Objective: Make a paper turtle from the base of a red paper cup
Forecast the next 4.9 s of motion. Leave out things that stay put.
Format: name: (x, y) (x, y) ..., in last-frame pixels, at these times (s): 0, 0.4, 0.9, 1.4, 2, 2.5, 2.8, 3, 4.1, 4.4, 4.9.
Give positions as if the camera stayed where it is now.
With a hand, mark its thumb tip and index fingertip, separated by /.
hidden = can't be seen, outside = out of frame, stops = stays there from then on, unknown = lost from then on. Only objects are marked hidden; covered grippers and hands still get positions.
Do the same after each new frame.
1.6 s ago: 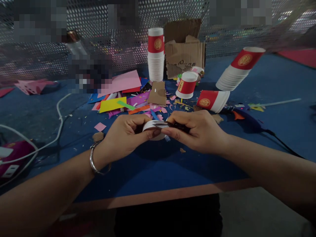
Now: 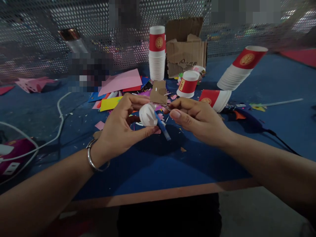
larger white paper cup base: (148, 116) (148, 115) (149, 115) (149, 117) (149, 116) (149, 116) (148, 116) (148, 115) (150, 120) (151, 120) (152, 125)
dark red-handled snips: (169, 109) (166, 123) (165, 124) (163, 124) (164, 122) (164, 124) (163, 124) (162, 125) (166, 124) (166, 124) (174, 121)
left hand: (160, 132)/(150, 107) (155, 128)/(152, 106) (155, 127)/(154, 106) (157, 128)/(155, 108) (157, 129)/(155, 109) (155, 128)/(155, 109) (155, 128)/(156, 107) (155, 127)/(155, 106) (155, 129)/(161, 110) (150, 126)/(164, 113) (160, 134)/(159, 131)
right hand: (165, 115)/(166, 118) (157, 131)/(163, 131) (157, 129)/(168, 135) (156, 129)/(167, 135) (156, 127)/(167, 135) (155, 129)/(168, 136) (155, 128)/(171, 136) (155, 129)/(172, 137) (158, 128)/(178, 136) (159, 131)/(179, 138) (158, 131)/(169, 125)

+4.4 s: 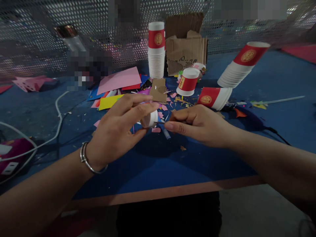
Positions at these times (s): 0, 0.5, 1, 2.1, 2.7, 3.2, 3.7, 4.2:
larger white paper cup base: (150, 118) (151, 123) (156, 136) (152, 121) (155, 122) (155, 122) (155, 125) (154, 126)
dark red-handled snips: (166, 122) (174, 119) (172, 127) (169, 115) (174, 121) stops
left hand: (150, 124)/(163, 110) (160, 132)/(159, 130) (163, 140)/(158, 142) (164, 122)/(159, 122) (166, 130)/(163, 127) (165, 130)/(162, 126) (162, 129)/(162, 129) (164, 129)/(161, 132)
right hand: (159, 129)/(179, 136) (157, 129)/(168, 124) (165, 130)/(167, 130) (161, 122)/(171, 125) (160, 130)/(171, 128) (160, 130)/(171, 130) (161, 132)/(172, 130) (161, 130)/(176, 131)

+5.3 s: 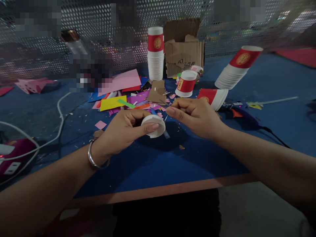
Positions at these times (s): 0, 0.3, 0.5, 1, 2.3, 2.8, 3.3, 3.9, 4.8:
larger white paper cup base: (154, 126) (153, 123) (155, 123) (159, 124) (174, 130) stops
dark red-handled snips: (168, 109) (169, 111) (173, 113) (176, 113) (181, 114) (178, 115) (183, 115) (187, 115) (185, 118)
left hand: (165, 127)/(160, 126) (163, 121)/(154, 112) (166, 121)/(153, 112) (168, 127)/(163, 114) (154, 137)/(147, 119) (153, 137)/(142, 123) (123, 93)/(123, 97) (111, 115)/(111, 115) (146, 119)/(140, 115)
right hand: (162, 110)/(175, 119) (161, 112)/(173, 121) (157, 122)/(171, 123) (161, 121)/(172, 121) (177, 122)/(184, 121) (173, 124)/(178, 123) unknown

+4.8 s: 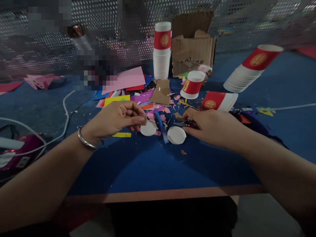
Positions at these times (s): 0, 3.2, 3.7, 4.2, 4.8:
dark red-handled snips: (189, 122) (186, 136) stops
blue hot glue gun: (252, 122) hidden hidden hidden (212, 121)
small round brown cardboard piece: hidden (147, 119) (156, 125) (158, 130) (159, 133)
left hand: (148, 122)/(143, 118) (153, 112)/(146, 111) (163, 134)/(161, 117) (168, 141)/(159, 122) (174, 146)/(156, 126)

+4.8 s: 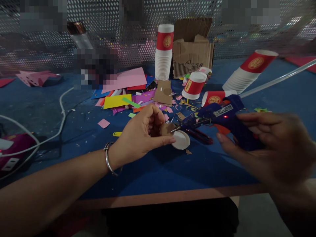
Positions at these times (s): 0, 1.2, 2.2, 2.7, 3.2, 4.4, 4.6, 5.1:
blue hot glue gun: (222, 117) (221, 117) (258, 110) (269, 108) (251, 116) (240, 122) stops
small round brown cardboard piece: (167, 130) (167, 130) (161, 118) (152, 110) (144, 103) (121, 87) (120, 86) (124, 89)
yellow paper strip with smiley face: (118, 134) (118, 134) (118, 134) (118, 134) (118, 134) (118, 134) (115, 137) (126, 126)
left hand: (182, 143)/(162, 123) (179, 142)/(162, 124) (178, 127)/(153, 111) (164, 120)/(142, 105) (157, 112)/(134, 99) (125, 90)/(108, 83) (124, 89)/(108, 83) (128, 94)/(118, 85)

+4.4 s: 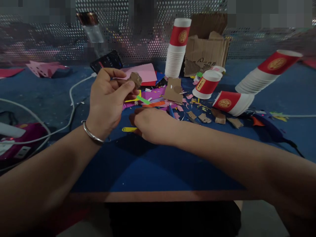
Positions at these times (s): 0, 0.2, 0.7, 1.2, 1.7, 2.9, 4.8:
small round brown cardboard piece: (135, 80) (134, 79) (137, 83) (157, 102) (162, 108) (162, 112) (159, 104)
yellow paper strip with smiley face: (129, 130) (128, 131) (146, 119) (174, 97) (172, 100) (171, 103) (149, 96)
left hand: (140, 83)/(122, 76) (138, 83)/(122, 75) (141, 89)/(131, 78) (158, 107)/(150, 100) (166, 114)/(157, 108) (170, 115)/(160, 111) (171, 112)/(159, 100)
right hand: (139, 126)/(135, 127) (139, 126)/(132, 128) (141, 129)/(129, 129) (163, 102)/(171, 102) (161, 100)/(170, 103) (158, 108)/(169, 107) unknown

